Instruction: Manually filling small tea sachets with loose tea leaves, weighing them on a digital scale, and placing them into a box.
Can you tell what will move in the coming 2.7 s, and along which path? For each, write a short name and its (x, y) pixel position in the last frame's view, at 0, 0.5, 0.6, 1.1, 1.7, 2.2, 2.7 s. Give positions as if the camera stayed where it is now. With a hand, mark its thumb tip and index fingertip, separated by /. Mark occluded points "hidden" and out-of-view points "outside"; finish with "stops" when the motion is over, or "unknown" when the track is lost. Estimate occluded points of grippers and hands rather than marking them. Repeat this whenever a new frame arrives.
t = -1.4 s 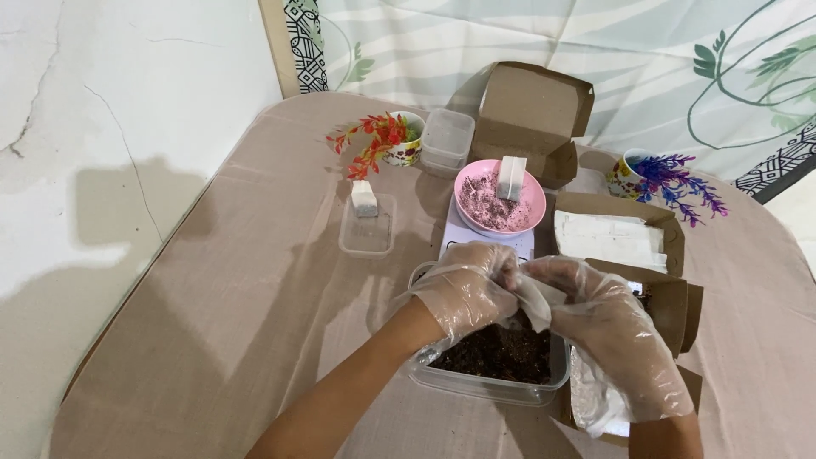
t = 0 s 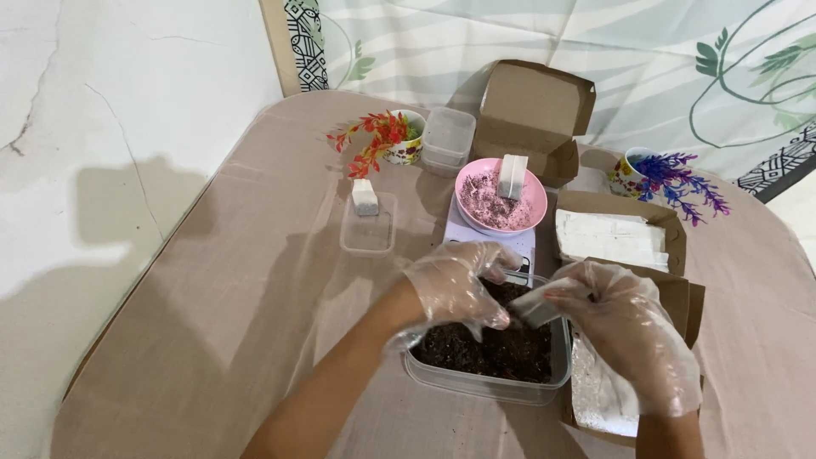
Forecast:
small white tea sachet: (538, 306) (519, 308) (536, 318) (532, 319) (538, 282) (525, 283) (507, 283)
left hand: (502, 327)/(519, 269) (504, 335)/(518, 276) (503, 335)/(517, 277) (512, 329)/(524, 300) (517, 288)/(491, 292) (505, 280)/(501, 279) (487, 280)/(472, 281)
right hand: (540, 297)/(531, 298) (521, 297)/(516, 314) (520, 296)/(515, 315) (524, 292)/(528, 317) (511, 305)/(510, 312) (500, 316)/(509, 322) (526, 327)/(501, 286)

